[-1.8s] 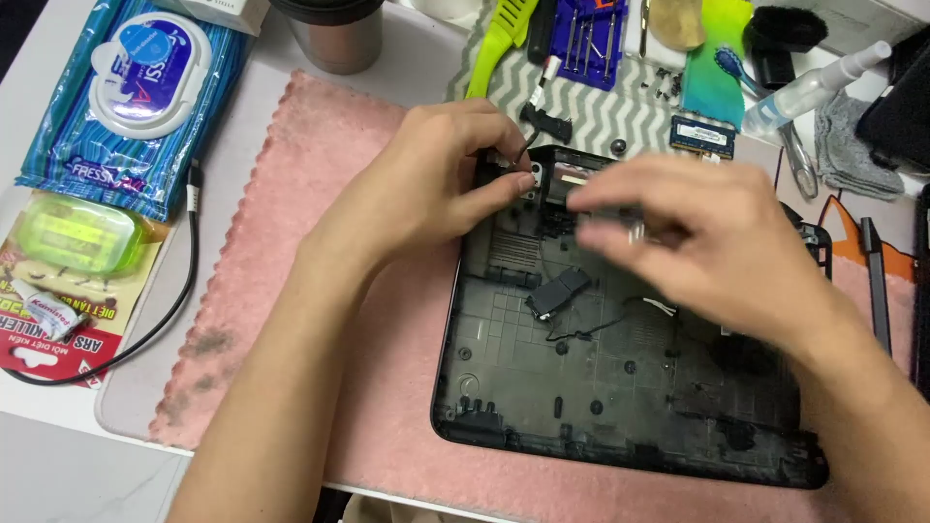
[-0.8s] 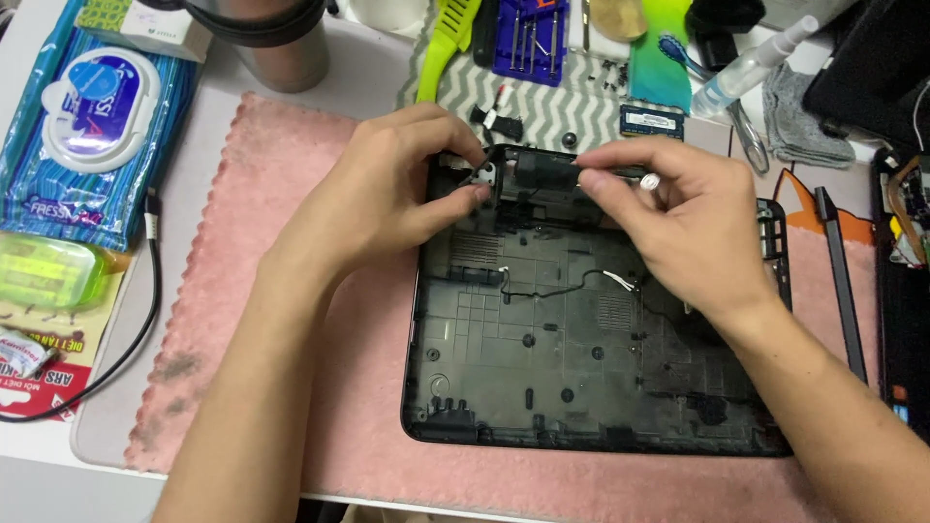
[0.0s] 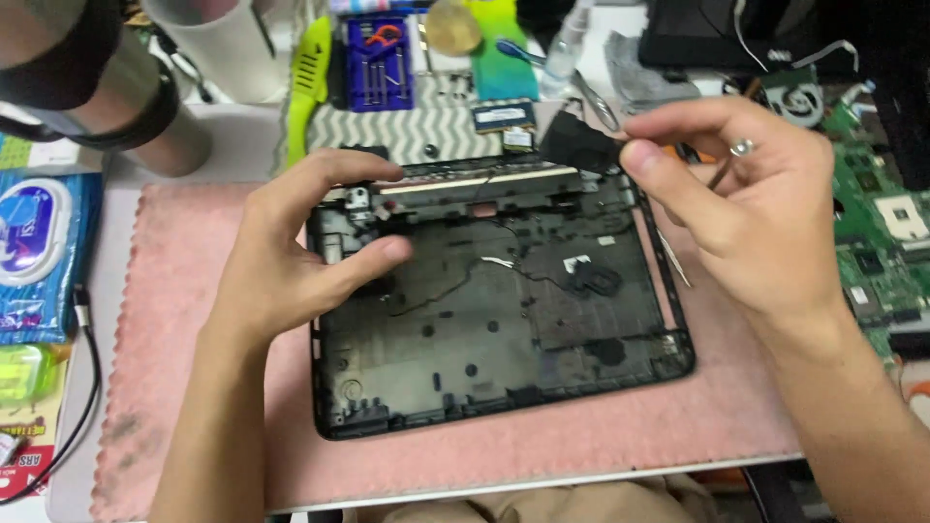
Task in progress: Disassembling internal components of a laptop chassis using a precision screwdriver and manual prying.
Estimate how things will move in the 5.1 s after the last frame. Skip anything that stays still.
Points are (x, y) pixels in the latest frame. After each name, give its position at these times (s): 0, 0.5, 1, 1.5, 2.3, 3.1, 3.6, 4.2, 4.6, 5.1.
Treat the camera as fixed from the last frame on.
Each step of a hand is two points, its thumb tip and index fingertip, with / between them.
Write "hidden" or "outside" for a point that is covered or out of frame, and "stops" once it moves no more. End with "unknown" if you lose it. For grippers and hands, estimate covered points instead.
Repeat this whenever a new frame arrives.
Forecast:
black wired laptop speakers: (581, 145) (717, 176) (731, 225) (760, 230) (778, 250) outside (887, 160) hidden hidden hidden
silver precision screwdriver: (729, 163) (802, 188) (794, 228) (822, 192) (804, 265) outside (921, 179) (848, 174) (491, 227) (406, 204)
left hand: (409, 241)/(394, 178) (506, 294)/(511, 252) (524, 274)/(508, 268) (636, 238)/(619, 231) (775, 269)/(770, 259) (493, 261)/(487, 222) (399, 281)/(420, 225) (313, 207)/(334, 185) (295, 198)/(302, 175) (295, 214)/(313, 191)
right hand: (630, 148)/(636, 128) (744, 179)/(752, 149) (753, 229)/(742, 196) (749, 217)/(742, 170) (742, 258)/(734, 228) outside (880, 183)/(885, 169) (809, 188)/(795, 177) (462, 283)/(442, 213) (363, 229)/(356, 216)

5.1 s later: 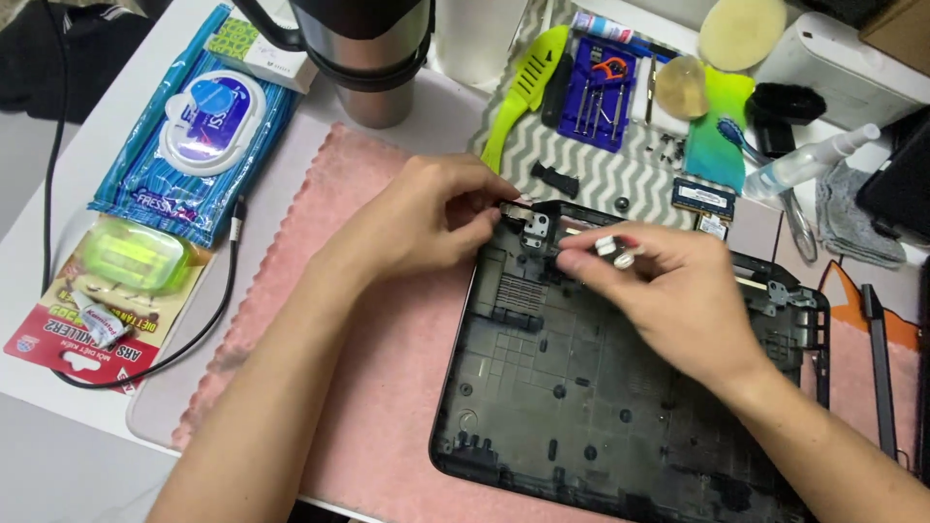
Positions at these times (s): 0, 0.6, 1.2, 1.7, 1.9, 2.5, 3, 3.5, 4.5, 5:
black laptop bottom case: (628, 370) (627, 370) (640, 385) (653, 384) (654, 382) (665, 398) (661, 406) (660, 394) (650, 382) (632, 382)
silver precision screwdriver: (628, 260) (610, 303) (614, 308) (633, 312) (639, 311) (665, 268) (784, 207) (710, 167) (902, 341) (863, 441)
power jack cable with white connector: (564, 250) (552, 277) (554, 275) (558, 266) (560, 265) (604, 241) (689, 200) (623, 176) (649, 175) (649, 175)
left hand: (497, 216)/(520, 200) (501, 234)/(521, 201) (518, 229)/(512, 216) (513, 234)/(516, 211) (516, 230)/(522, 205) (529, 196)/(559, 174) (554, 201)/(553, 182) (515, 253)/(503, 218) (523, 210)/(521, 201) (529, 232)/(540, 205)
right hand: (566, 264)/(562, 246) (561, 291)/(557, 275) (584, 288)/(575, 273) (602, 282)/(593, 270) (608, 279)/(597, 270) (637, 257)/(641, 239) (764, 206)/(756, 186) (678, 168)/(680, 159) (862, 323)/(847, 318) (834, 431)/(821, 402)

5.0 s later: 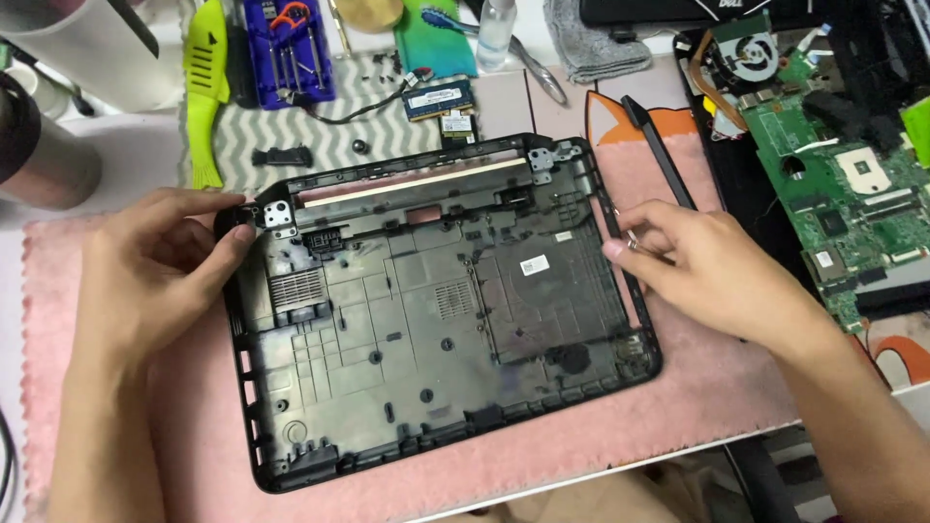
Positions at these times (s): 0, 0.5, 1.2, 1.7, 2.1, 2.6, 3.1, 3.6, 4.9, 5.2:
black laptop bottom case: (439, 308) (453, 346) (432, 345) (442, 344) (450, 346) (464, 350) stops
silver precision screwdriver: (642, 248) (679, 315) (833, 293) (826, 246) (761, 218) (684, 142) (658, 136) (661, 150) (603, 208) (592, 212)
silver metal hinge bracket: (546, 160) (546, 160) (546, 160) (546, 160) (546, 160) (546, 160) (566, 204) (574, 201) (412, 186) (411, 210)
left hand: (247, 233)/(244, 201) (252, 275)/(253, 253) (276, 350)/(236, 273) (271, 349)/(240, 267) (271, 344)/(237, 269) (387, 287)/(403, 248) (567, 223)/(558, 195) (555, 226)/(551, 212) (420, 208)/(406, 202) (411, 234)/(397, 224)
right hand: (611, 255)/(608, 231) (635, 316)/(638, 284) (912, 251)/(797, 246) (789, 229)/(761, 236) (734, 221)/(718, 188) (685, 154)/(680, 110) (651, 155)/(651, 115) (651, 159)/(652, 118) (577, 221)/(579, 199) (580, 216)/(578, 202)

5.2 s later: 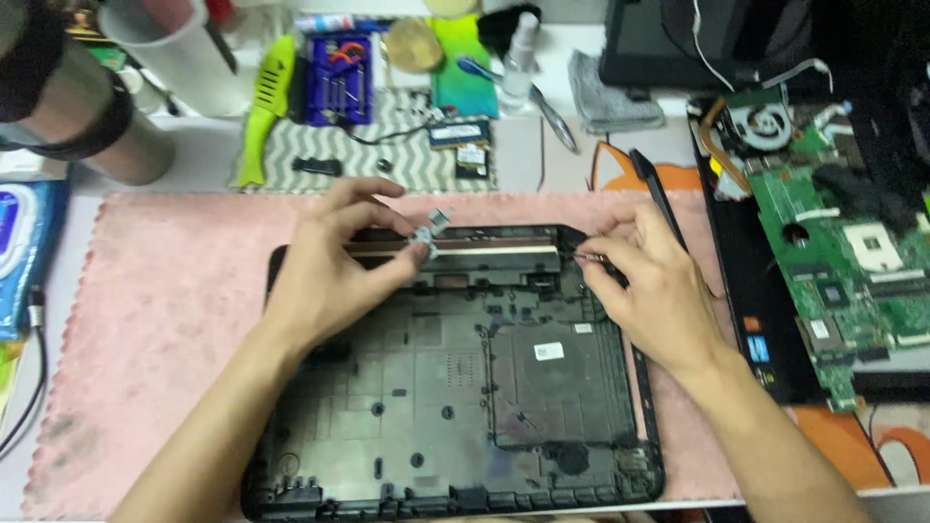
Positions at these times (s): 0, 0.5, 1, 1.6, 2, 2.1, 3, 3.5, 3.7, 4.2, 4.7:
black laptop bottom case: (458, 370) (458, 370) (458, 370) (458, 370) (458, 370) (458, 370) (465, 363) (481, 359) stops
silver precision screwdriver: (596, 259) (600, 255) (503, 139) (397, 70) (384, 173) (387, 176) (429, 146) (336, 208) (346, 185) (317, 189) (333, 195)
silver metal hinge bracket: (429, 232) (421, 240) (401, 233) (389, 242) (331, 212) (333, 216) (393, 169) hidden hidden hidden hidden
left hand: (421, 251)/(412, 240) (411, 261)/(401, 241) (397, 255)/(382, 237) (388, 263)/(370, 244) (334, 236)/(319, 221) (333, 239)/(318, 223) (272, 238)/(284, 239) (296, 278)/(307, 251) (301, 279)/(308, 251) (304, 282)/(308, 252) (307, 284)/(308, 254)
right hand: (584, 260)/(583, 248) (590, 257)/(582, 250) (478, 147)/(490, 138) (383, 88)/(385, 78) (358, 222)/(340, 190) (361, 226)/(343, 198) (404, 165)/(410, 140) (329, 221)/(319, 213) (342, 200)/(338, 193) (309, 191)/(312, 185) (325, 199)/(333, 188)

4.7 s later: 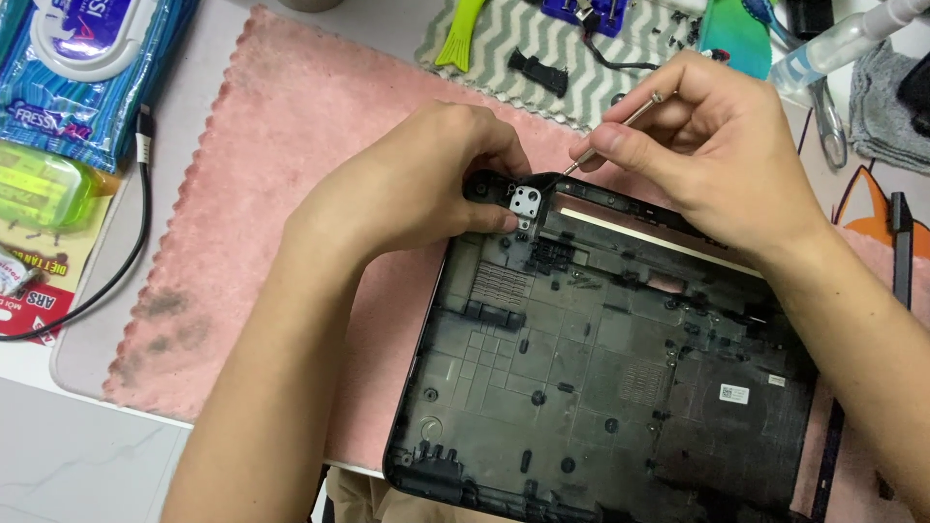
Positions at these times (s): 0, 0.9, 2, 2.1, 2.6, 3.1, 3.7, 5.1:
silver precision screwdriver: (610, 135) (615, 142) (586, 217) (586, 219) (588, 189) (597, 189) (586, 183) (555, 163)
left hand: (506, 231)/(521, 193) (502, 229)/(521, 190) (487, 222)/(520, 188) (486, 222)/(521, 189) (490, 221)/(520, 189) (489, 222)/(519, 190) (487, 225)/(520, 191) (494, 223)/(520, 190)
right hand: (596, 137)/(613, 126) (606, 139)/(627, 130) (570, 220)/(593, 212) (569, 225)/(591, 213) (567, 193)/(603, 180) (577, 187)/(606, 181) (565, 184)/(594, 170) (533, 167)/(545, 152)

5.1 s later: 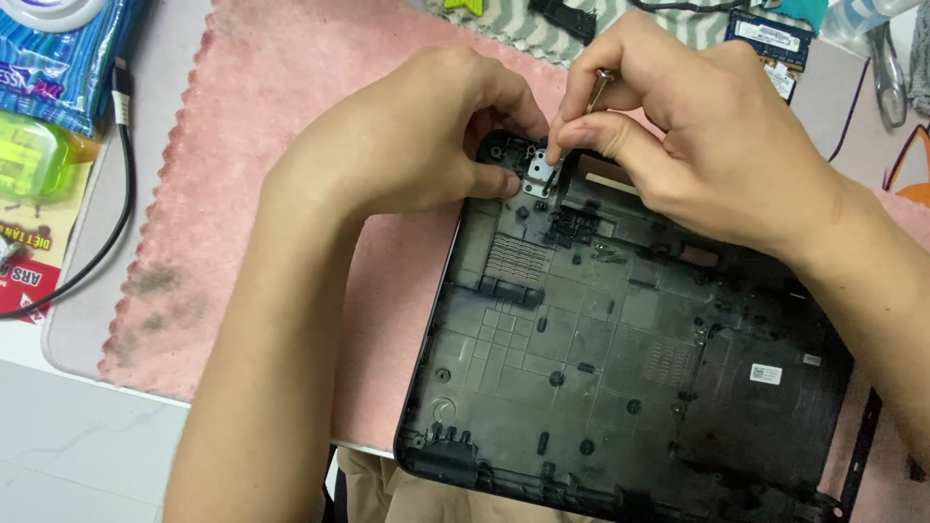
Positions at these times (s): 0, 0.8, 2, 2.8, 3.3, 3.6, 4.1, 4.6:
silver precision screwdriver: (584, 119) (622, 163) (623, 169) (621, 177) (620, 183) (632, 174) (620, 179) (621, 189)
right hand: (559, 125)/(573, 106) (605, 155)/(636, 148) (600, 162)/(631, 157) (603, 171)/(632, 166) (608, 173)/(635, 170) (625, 162)/(650, 156) (606, 169)/(632, 167) (613, 174)/(641, 177)

